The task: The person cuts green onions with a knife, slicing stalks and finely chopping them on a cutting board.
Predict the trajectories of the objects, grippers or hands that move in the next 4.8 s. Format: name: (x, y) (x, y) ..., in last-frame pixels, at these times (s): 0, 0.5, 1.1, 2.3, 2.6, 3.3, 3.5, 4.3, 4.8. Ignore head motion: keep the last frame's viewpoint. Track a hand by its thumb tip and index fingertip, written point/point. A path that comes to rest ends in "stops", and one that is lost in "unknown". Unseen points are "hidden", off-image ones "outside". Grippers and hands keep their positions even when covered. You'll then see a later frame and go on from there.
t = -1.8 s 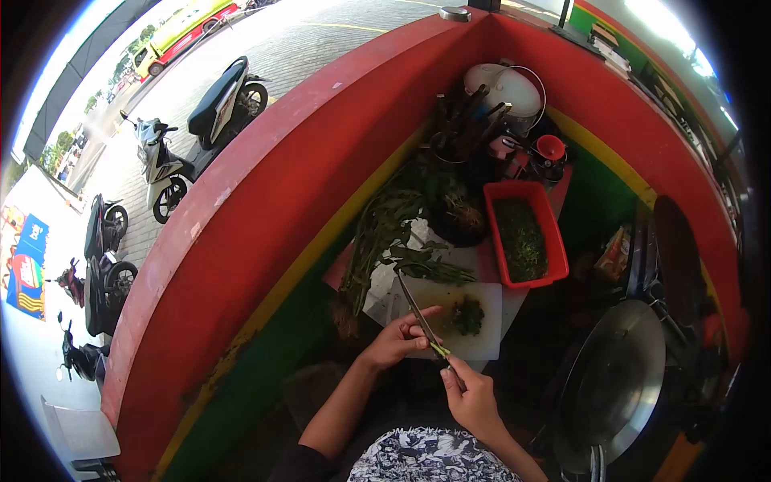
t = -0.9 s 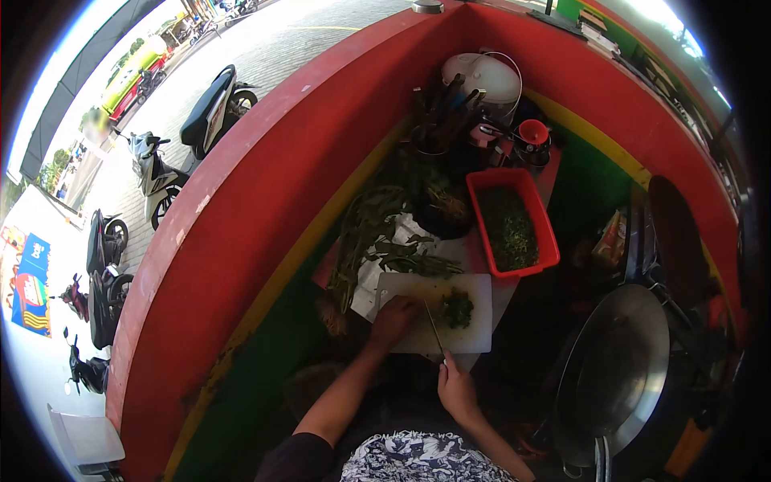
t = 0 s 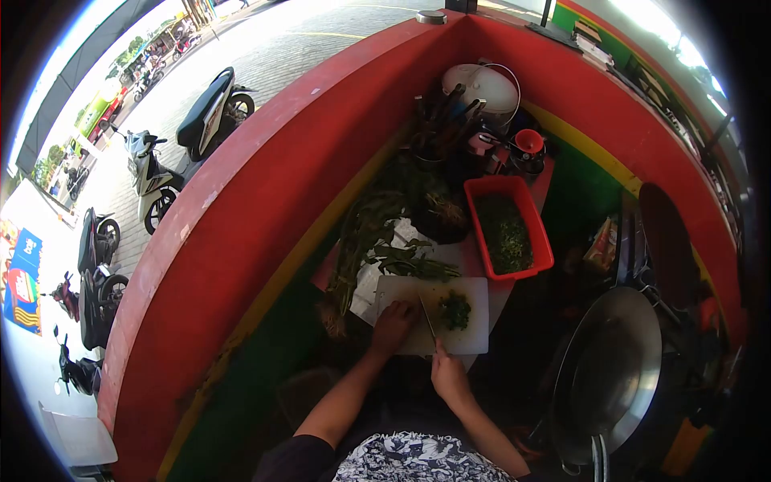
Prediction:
kitchen knife: (430, 327) (429, 329) (426, 327) (424, 323) (422, 324) (417, 322) stops
left hand: (409, 318)/(415, 306) (409, 319)/(415, 305) (408, 319)/(414, 307) (407, 317)/(412, 306) (407, 317)/(412, 306) (403, 316)/(408, 306) (403, 317)/(409, 308) (400, 322)/(407, 312) (403, 326)/(407, 320)
right hand: (434, 353)/(438, 335) (431, 350)/(436, 333) (430, 352)/(434, 337) (429, 345)/(432, 330) (427, 349)/(430, 333) (423, 340)/(425, 325) (420, 347)/(424, 333) stops

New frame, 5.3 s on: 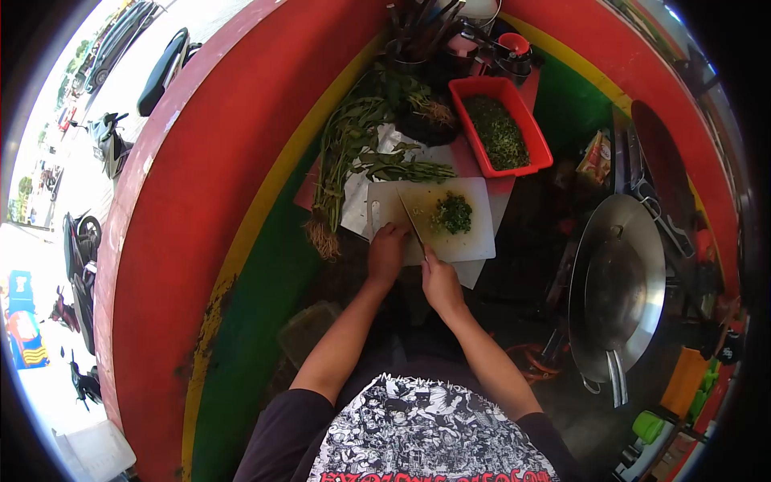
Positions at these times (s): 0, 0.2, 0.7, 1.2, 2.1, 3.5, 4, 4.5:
right hand: (423, 258)/(427, 241) (427, 275)/(430, 257) (427, 272)/(429, 256) (426, 270)/(430, 254) (420, 262)/(422, 243) (422, 264)/(422, 248) stops

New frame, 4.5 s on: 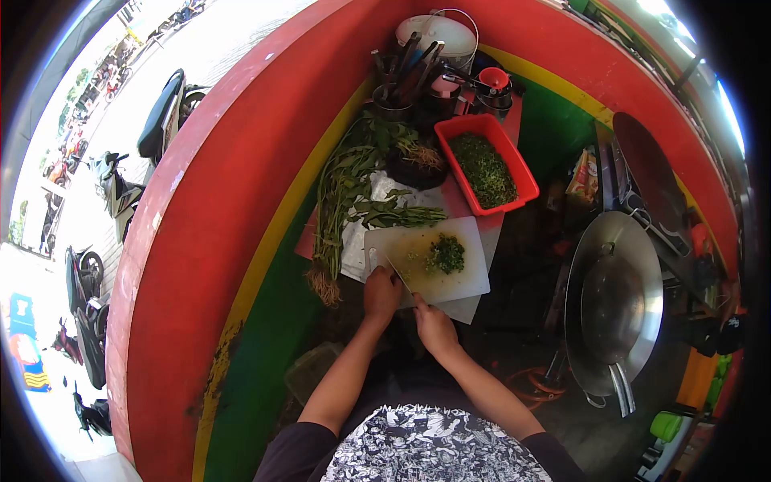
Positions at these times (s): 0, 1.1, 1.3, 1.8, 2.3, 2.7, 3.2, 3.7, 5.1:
kitchen knife: (402, 282) (432, 284) (442, 285) (424, 285) (447, 291) (448, 290) (441, 269) (443, 290) (434, 294)
green onion stalk: hidden hidden hidden hidden hidden (444, 212) (409, 177) (404, 276) (422, 296)
left hand: (396, 274)/(394, 273) (408, 268)/(403, 265) (417, 266)/(419, 259) (402, 250)/(405, 248) (438, 210)/(439, 211) (439, 208)/(443, 206) (408, 178)/(409, 172) (402, 278)/(404, 270) (421, 293)/(426, 291)
right hand: (417, 309)/(417, 293) (441, 316)/(445, 300) (449, 316)/(453, 301) (437, 309)/(438, 298) (458, 316)/(460, 304) (460, 314)/(461, 303) (452, 300)/(454, 289) (456, 320)/(458, 309) (449, 330)/(451, 318)

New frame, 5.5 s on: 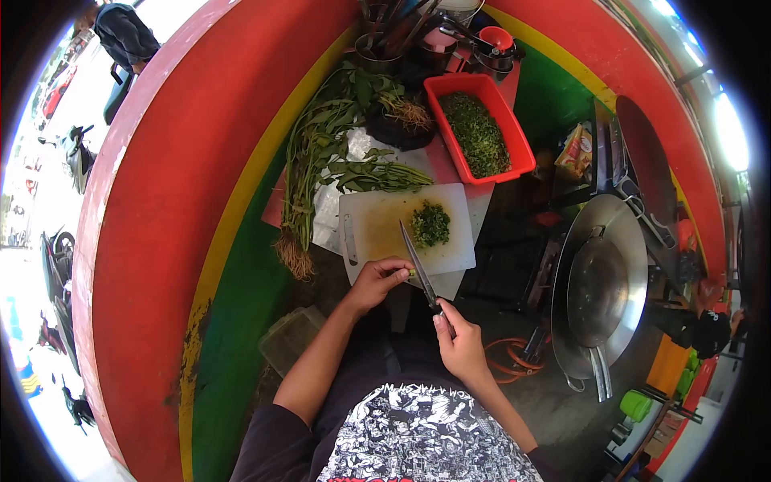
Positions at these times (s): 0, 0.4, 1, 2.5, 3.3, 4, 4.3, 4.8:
kitchen knife: (419, 270) (420, 272) (417, 269) (417, 271) (400, 278) (416, 283) (422, 279) (417, 285)
green onion stalk: (408, 272) (410, 274) (412, 279) (421, 287) (416, 301) (423, 301) (434, 300) (431, 301)
left hand: (408, 268)/(413, 266) (408, 272)/(413, 270) (409, 276)/(411, 254) (412, 282)/(409, 244) (407, 299)/(418, 244) (406, 285)/(411, 284) (420, 288)/(426, 286) (418, 299)/(424, 290)
right hand: (438, 315)/(439, 299) (437, 317)/(439, 301) (435, 314)/(437, 298) (433, 315)/(434, 302) (428, 330)/(429, 309) (433, 333)/(436, 316) (443, 325)/(445, 306) (443, 329)/(442, 312)

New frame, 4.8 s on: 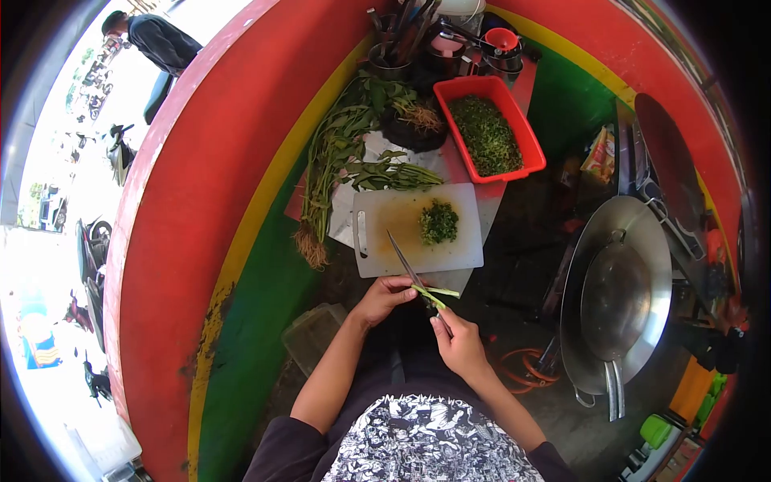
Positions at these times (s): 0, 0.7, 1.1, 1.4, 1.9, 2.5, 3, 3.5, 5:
kitchen knife: (412, 275) (427, 272) (433, 258) (428, 259) (421, 249) (422, 247) (420, 250) stops
green onion stalk: (429, 293) (396, 242) (407, 235) stops
left hand: (416, 289)/(423, 282) (384, 250)/(380, 238) (401, 243)/(408, 231) (401, 244)/(410, 230) (401, 244)/(408, 229) (402, 242)/(408, 229) (402, 240)/(407, 228) (401, 239)/(405, 229) (397, 241)/(401, 230)
right hand: (434, 319)/(436, 302) (443, 306)/(446, 295) (446, 300)/(449, 280) (438, 297)/(442, 274) (432, 284)/(437, 267) (433, 283)/(439, 268) (430, 285)/(436, 267) stops

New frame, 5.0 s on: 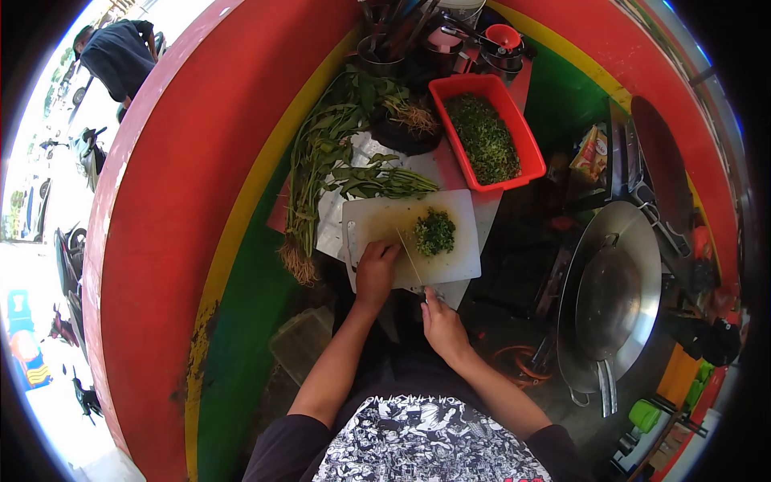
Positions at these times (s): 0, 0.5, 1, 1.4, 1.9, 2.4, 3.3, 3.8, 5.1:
kitchen knife: (412, 265) (409, 259) (406, 256) (402, 249) (402, 250) (413, 244) (406, 256) (404, 256) (397, 243)
right hand: (423, 302)/(429, 283) (422, 296)/(427, 280) (419, 294)/(424, 278) (411, 281)/(415, 265) (412, 282)/(415, 265) (421, 276)/(425, 260) (419, 291)/(423, 276) (418, 289)/(421, 275) (410, 275)/(413, 262)

